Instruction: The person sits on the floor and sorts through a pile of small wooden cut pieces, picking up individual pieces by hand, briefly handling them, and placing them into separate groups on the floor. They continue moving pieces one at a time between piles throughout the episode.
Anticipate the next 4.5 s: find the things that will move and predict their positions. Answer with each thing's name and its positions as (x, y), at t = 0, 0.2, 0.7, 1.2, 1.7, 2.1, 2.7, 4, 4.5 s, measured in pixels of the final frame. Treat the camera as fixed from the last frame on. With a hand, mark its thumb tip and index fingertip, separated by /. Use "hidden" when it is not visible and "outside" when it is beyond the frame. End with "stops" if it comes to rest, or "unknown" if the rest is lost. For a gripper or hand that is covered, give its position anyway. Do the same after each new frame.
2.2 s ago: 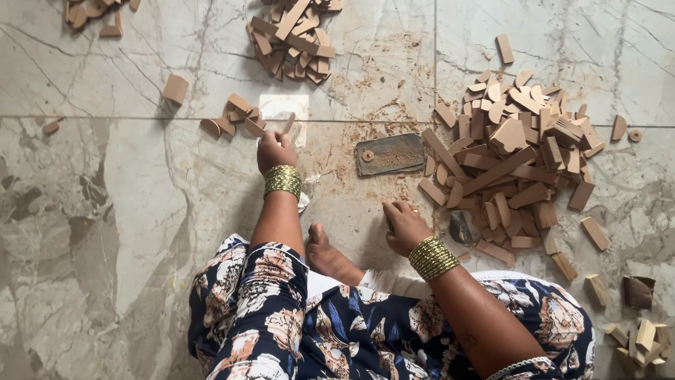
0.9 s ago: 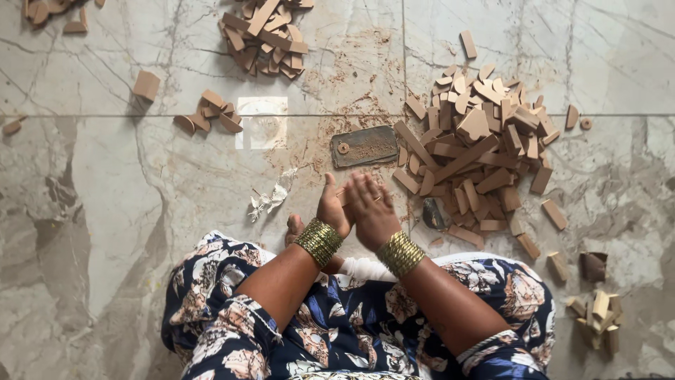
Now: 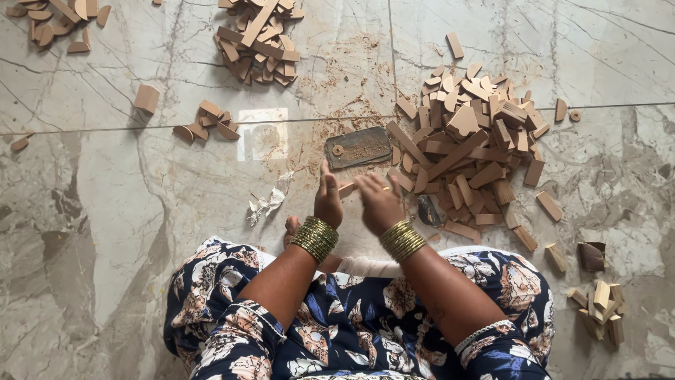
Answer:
dark sandpaper scrap: hidden hidden hidden hidden hidden hidden (423, 174) (377, 194) (370, 189)
flat wooden strip: (346, 189) (342, 191) (346, 218) (346, 217) (335, 196) (326, 178) (308, 145) hidden hidden
bunch of small curved wooden pieces: (201, 126) (201, 126) (201, 126) (201, 126) (201, 126) (201, 126) (201, 126) (247, 138) (243, 139)
left hand: (328, 177)/(322, 158) (326, 173)/(332, 166) (331, 183)/(364, 188) (347, 195)/(354, 199) (325, 175)/(353, 176) (357, 189)/(372, 200) (313, 146)/(316, 141) (248, 147)/(243, 143) (236, 125)/(235, 112)
right hand: (370, 196)/(354, 183) (368, 189)/(356, 170) (352, 216)/(344, 179) (366, 204)/(373, 167) (354, 219)/(341, 189) (363, 218)/(354, 187) (425, 189)/(426, 168) (388, 205)/(372, 187) (380, 198)/(365, 181)

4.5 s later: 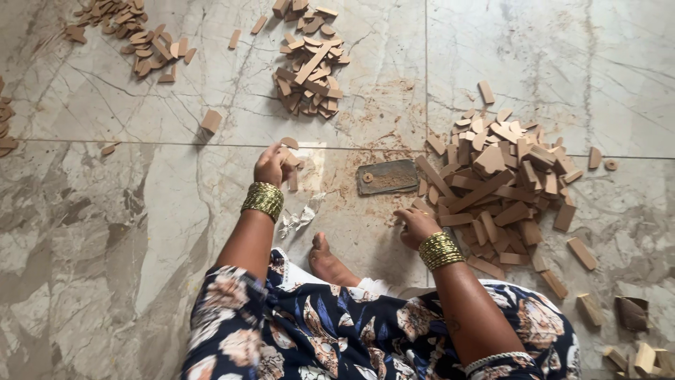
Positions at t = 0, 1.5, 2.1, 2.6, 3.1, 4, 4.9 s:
dark sandpaper scrap: (400, 221) (401, 221) (394, 229) (412, 220) (405, 221) hidden (391, 260)
small rounded wooden piece: hidden (381, 223) (387, 226) (393, 229) (397, 229) (404, 228) hidden
bunch of small curved wooden pieces: (288, 161) (272, 166) stops
left hand: (283, 150)/(284, 139) (378, 215)/(385, 216) (396, 229)/(404, 224) (388, 222)/(399, 222) (382, 218)/(395, 237) (399, 224)/(408, 222) (283, 185)/(275, 186)
right hand: (409, 231)/(395, 213) (416, 205)/(419, 202) (384, 233)/(391, 214) (411, 205)/(413, 218) (389, 217)/(397, 221) (398, 225)/(407, 230) (379, 252)/(395, 253)

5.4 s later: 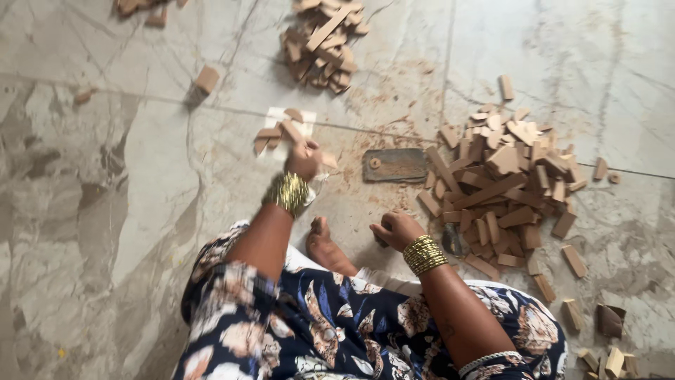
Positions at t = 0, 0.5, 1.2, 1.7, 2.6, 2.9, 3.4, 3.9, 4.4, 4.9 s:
dark sandpaper scrap: (381, 234) (384, 193) (375, 212) (376, 202) (374, 204) (404, 195) (386, 201) (386, 202) (380, 206) (375, 202)
flat wooden slat: (325, 158) (370, 203) hidden hidden (366, 200) (376, 206) (374, 202) (373, 203) (371, 212) (360, 203)
left hand: (320, 151)/(318, 145) (362, 189)/(374, 188) (370, 202)/(387, 196) (349, 183)/(376, 178) (340, 182)/(370, 184) (359, 182)/(378, 185) (362, 190)/(361, 176) (362, 190)/(349, 173) (348, 181)/(372, 187) (340, 176)/(366, 179)
right hand: (372, 227)/(385, 231) (386, 198)/(389, 188) (380, 210)/(381, 202) (373, 217)/(367, 196) (374, 220)/(366, 199) (400, 210)/(401, 183) (390, 206)/(383, 196) (384, 205)/(379, 196) (378, 211)/(375, 193) (389, 210)/(381, 190)

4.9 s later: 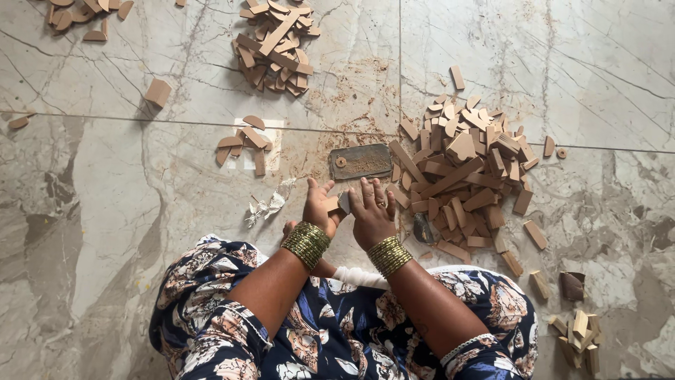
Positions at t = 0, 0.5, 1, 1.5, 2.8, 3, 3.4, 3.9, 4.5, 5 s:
dark sandpaper scrap: (346, 202) hidden hidden hidden (379, 206) (377, 213) (373, 212) (366, 180) (382, 187) (374, 190)
long wooden slat with curved end: (254, 137) (254, 137) (254, 137) (254, 137) (254, 137) (254, 141) (249, 132) (338, 191) (350, 203) (358, 205)
left hand: (308, 179)/(335, 180) (310, 182)/(334, 183) (320, 189)/(340, 193) (326, 191)/(336, 197) (240, 144)/(240, 144) (267, 151)/(251, 155) (249, 140)/(246, 146) (328, 198)/(329, 207) (337, 208)/(343, 219) (346, 204)/(349, 216)
right hand: (360, 208)/(350, 189) (356, 216)/(346, 192) (343, 227)/(336, 201) (342, 225)/(337, 210) (387, 223)/(377, 204) (387, 224)/(374, 211) (383, 217)/(369, 207) (369, 192)/(361, 173) (382, 199)/(381, 173) (382, 204)/(369, 183)

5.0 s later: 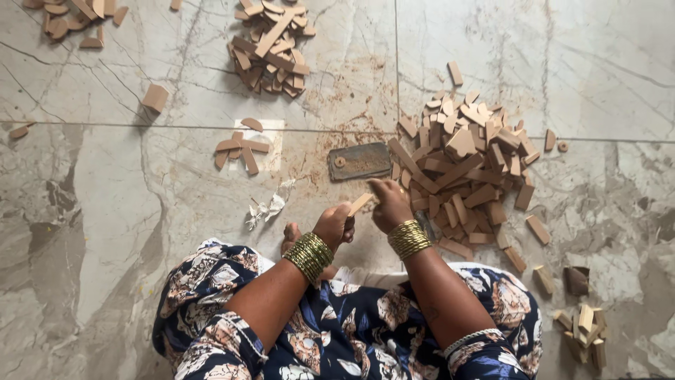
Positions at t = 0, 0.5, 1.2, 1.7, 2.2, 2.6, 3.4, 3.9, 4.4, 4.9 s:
dark sandpaper scrap: (374, 189) hidden hidden hidden hidden (371, 193) (382, 198) (359, 205) (358, 208) (357, 210)
long wooden slat with curved end: (359, 205) (359, 208) (370, 205) (363, 207) (355, 213) (358, 215) (358, 201) (357, 203) (357, 204) (354, 223)
left hand: (347, 204)/(350, 216) (352, 201)/(357, 215) (360, 205)/(361, 219) (356, 205)/(360, 216) (350, 203)/(355, 215) (357, 204)/(360, 217) (360, 209)/(365, 216) (370, 212)/(377, 217) (350, 204)/(361, 219) (353, 219)/(348, 231)
right hand: (383, 203)/(369, 182) (369, 197)/(358, 186) (381, 195)/(381, 179) (376, 203)/(361, 188) (371, 206)/(357, 194) (365, 198)/(363, 186) (393, 179)/(378, 176) (364, 216)/(351, 196) (383, 181)/(378, 171) (360, 205)/(360, 200)

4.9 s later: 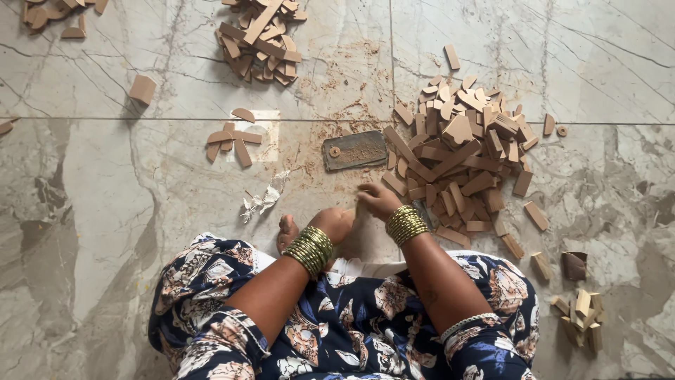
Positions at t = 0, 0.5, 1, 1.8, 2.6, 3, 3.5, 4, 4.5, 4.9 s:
dark sandpaper scrap: (353, 200) (353, 202) (357, 207) (359, 182) (375, 172) (355, 180) (352, 186) (359, 180) hidden hidden
long wooden slat with curved end: (350, 213) (402, 196) hidden hidden hidden hidden hidden hidden hidden hidden
rectangular wooden slat: (243, 153) (243, 153) (252, 148) (323, 184) (340, 185) (345, 187) (346, 190) (347, 194) (347, 178) hidden
left hand: (349, 209)/(345, 221) (406, 208)/(405, 190) (264, 146)/(261, 143) (318, 179)/(337, 165) (347, 200)/(345, 177) (354, 201)/(353, 175) (356, 208)/(357, 188) (352, 207)/(345, 179) (352, 183)/(358, 169) (324, 174)/(357, 174)
right hand: (357, 195)/(357, 190) (370, 184)/(348, 183) (357, 217)/(352, 201) (358, 187)/(357, 170) (381, 184)/(374, 159) (362, 188)/(346, 176) (350, 198)/(332, 188) (358, 185)/(343, 182) (363, 185)/(356, 169) (348, 209)/(339, 183)

